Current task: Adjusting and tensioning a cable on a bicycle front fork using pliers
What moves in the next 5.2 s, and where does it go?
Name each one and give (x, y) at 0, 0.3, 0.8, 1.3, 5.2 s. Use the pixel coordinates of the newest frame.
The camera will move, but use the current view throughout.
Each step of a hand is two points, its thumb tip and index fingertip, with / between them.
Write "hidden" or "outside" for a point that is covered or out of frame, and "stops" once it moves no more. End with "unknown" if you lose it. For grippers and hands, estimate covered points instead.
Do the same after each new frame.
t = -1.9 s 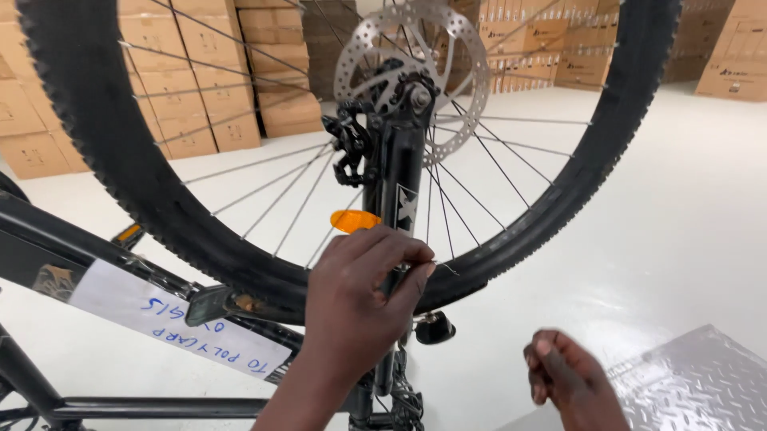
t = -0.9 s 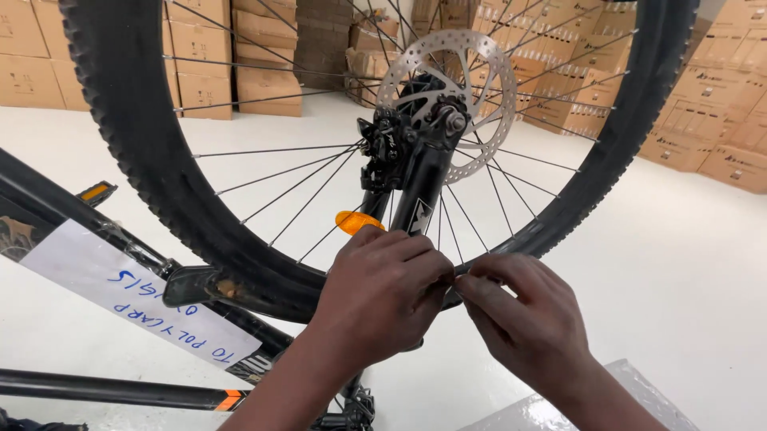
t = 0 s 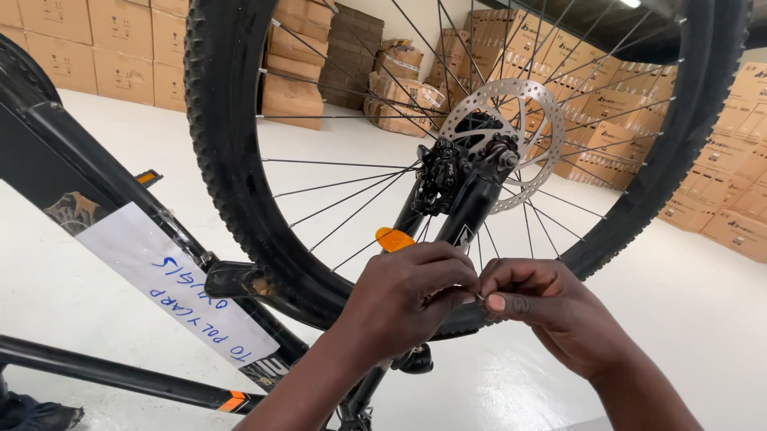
thin metal brake cable: (479, 297) (480, 294) (481, 291) (485, 280) (480, 298)
left hand: (466, 289)/(472, 288) (473, 291)/(473, 287) (473, 289)/(476, 286) (472, 283)/(479, 286) (475, 300)/(480, 305)
right hand: (489, 301)/(485, 305) (492, 294)/(485, 299) (489, 282)/(484, 291) (497, 277)/(487, 278) outside

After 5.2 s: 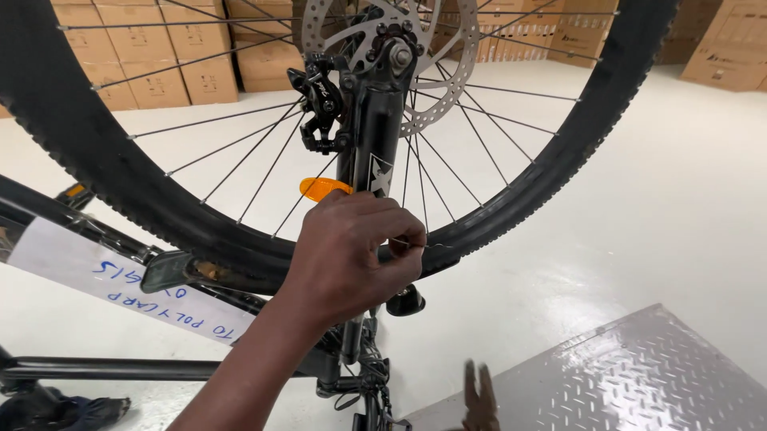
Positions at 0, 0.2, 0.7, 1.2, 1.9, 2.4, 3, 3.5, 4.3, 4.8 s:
red-handled pliers: (481, 413) (472, 353) (459, 307) (444, 297) (440, 288) (441, 286) (441, 292) (441, 289) (438, 280) (433, 280)
thin metal brake cable: (413, 244) (408, 245) (421, 247) (417, 250) (410, 251) (408, 252) (414, 256) (409, 253) (401, 251) (399, 250)
left hand: (409, 247)/(413, 253) (407, 250)/(409, 257) (416, 251)/(407, 254) (414, 256)/(401, 263) (416, 254)/(404, 262) (417, 254)/(413, 257) (424, 261)/(416, 269) (419, 258)/(417, 263) (417, 253)/(417, 259) (417, 253)/(415, 255)
right hand: outside (464, 384)/(440, 394) (463, 399)/(420, 315) (436, 348)/(412, 301) (423, 321)/(409, 300) (401, 326)/(435, 307) (427, 314)/(411, 325) (429, 309)/(416, 313) (423, 306)/(416, 310) (420, 300)/(406, 292)

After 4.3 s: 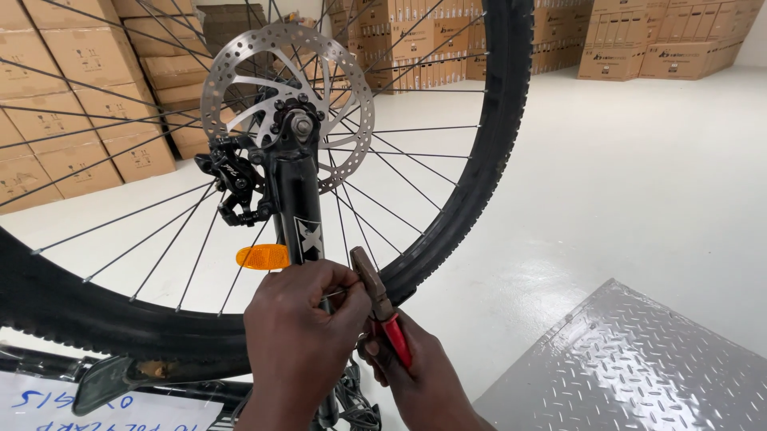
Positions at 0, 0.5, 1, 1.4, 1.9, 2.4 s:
red-handled pliers: (382, 311) (380, 312) (387, 310) (391, 316) (401, 317) (432, 328)
right hand: (372, 341)/(368, 347) (372, 335)/(357, 331) (371, 332)/(377, 349) (379, 341)/(360, 330) (388, 339)/(382, 332) (418, 341)/(423, 338)

